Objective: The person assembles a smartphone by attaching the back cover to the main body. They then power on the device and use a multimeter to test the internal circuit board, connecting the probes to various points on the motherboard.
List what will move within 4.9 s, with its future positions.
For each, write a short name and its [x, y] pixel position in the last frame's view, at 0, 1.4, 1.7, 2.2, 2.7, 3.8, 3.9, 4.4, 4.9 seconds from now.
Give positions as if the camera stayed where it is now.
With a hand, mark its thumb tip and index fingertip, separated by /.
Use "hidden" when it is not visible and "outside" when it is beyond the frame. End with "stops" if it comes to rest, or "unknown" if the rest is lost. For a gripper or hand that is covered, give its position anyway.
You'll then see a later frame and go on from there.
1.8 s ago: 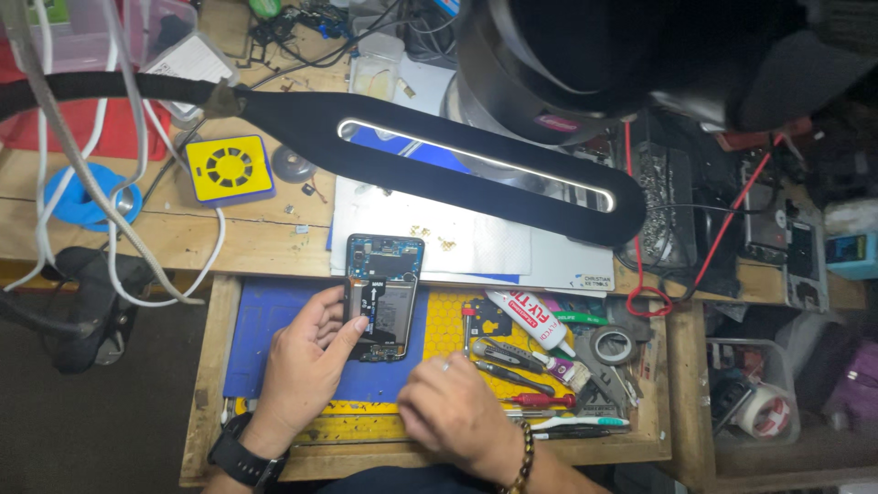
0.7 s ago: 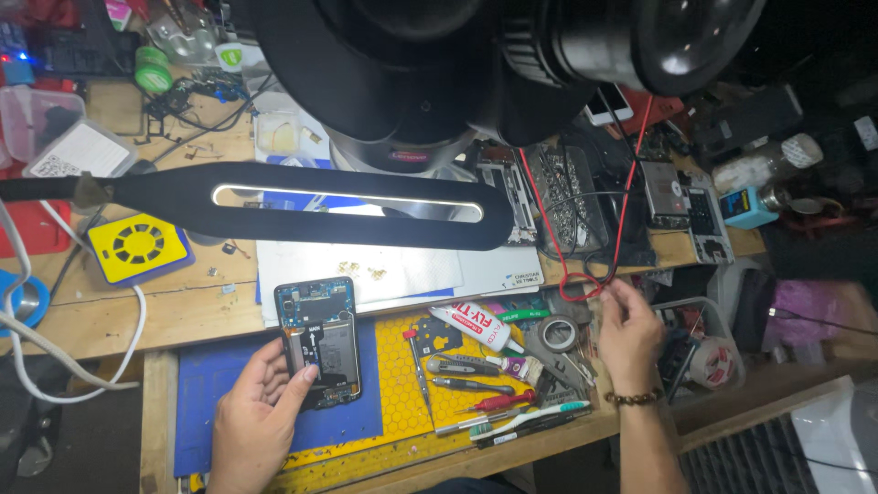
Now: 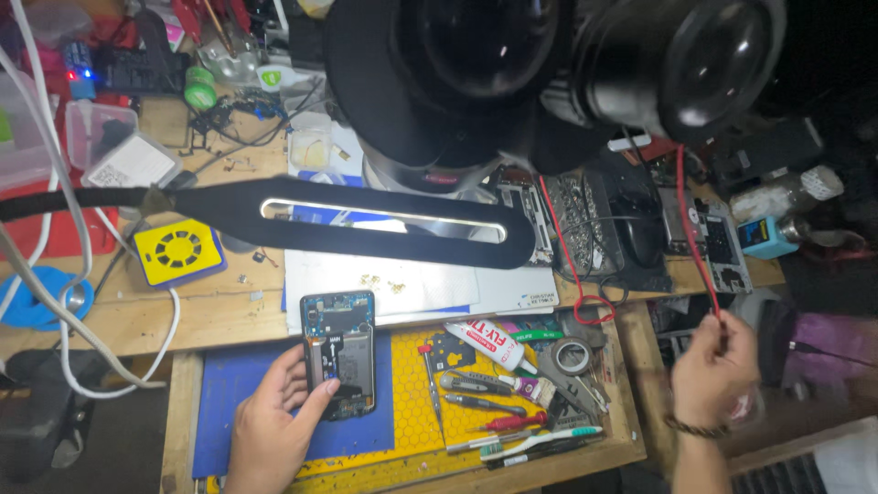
multimeter probe with red lead: [700, 268] [595, 391] [618, 398] [423, 469] [322, 420] [259, 440] [258, 438] [268, 447] [269, 444]
multimeter probe with black lead: hidden [584, 408] [572, 410] [507, 420] [437, 431] [416, 397] stops
left hand: [330, 384]/[307, 348] [535, 465]/[561, 438] [531, 450]/[547, 441] [548, 428]/[560, 405] [373, 435]/[369, 412] [333, 388]/[298, 397] [332, 387]/[297, 394] [339, 386]/[308, 396] [339, 386]/[308, 396]
right hand: [702, 316]/[707, 309] [664, 258]/[676, 289] [714, 305]/[708, 306] [493, 428]/[487, 423] [402, 450]/[404, 418] [374, 378]/[375, 357] stops

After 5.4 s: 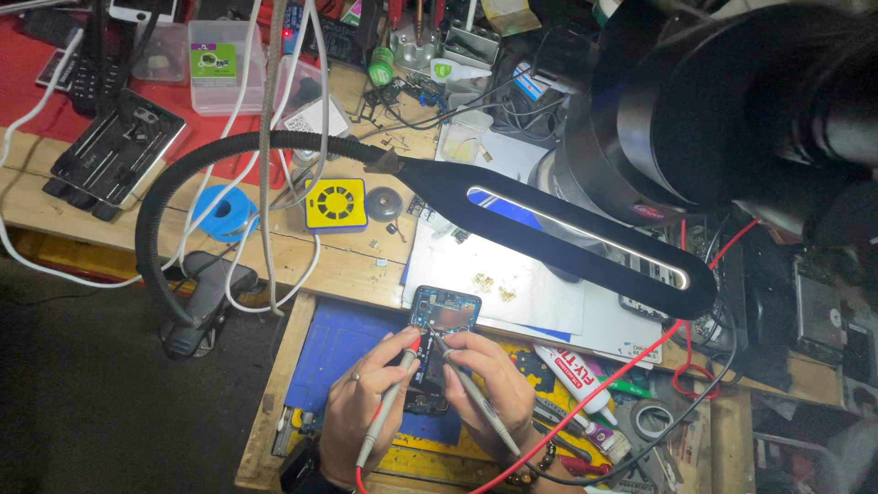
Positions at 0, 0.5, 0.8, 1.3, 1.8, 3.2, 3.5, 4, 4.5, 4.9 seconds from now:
multimeter probe with black lead: [484, 405] [478, 400] [478, 401] [469, 402] [474, 403] [494, 356] [494, 357] [483, 371] [475, 375] [476, 379]
left hand: [417, 367]/[394, 369] [415, 362]/[393, 366] [415, 364]/[392, 368] [409, 361]/[386, 365] [409, 363]/[388, 366] [416, 367]/[396, 366] [415, 369]/[395, 368] [413, 368]/[406, 359] [422, 357]/[423, 339] [427, 355]/[427, 335]
right hand: [447, 368]/[456, 351] [444, 367]/[455, 349] [445, 367]/[454, 350] [438, 369]/[448, 352] [442, 368]/[450, 351] [446, 341]/[452, 325] [444, 342]/[451, 326] [439, 350]/[446, 327] [438, 351]/[443, 332] [432, 358]/[441, 333]

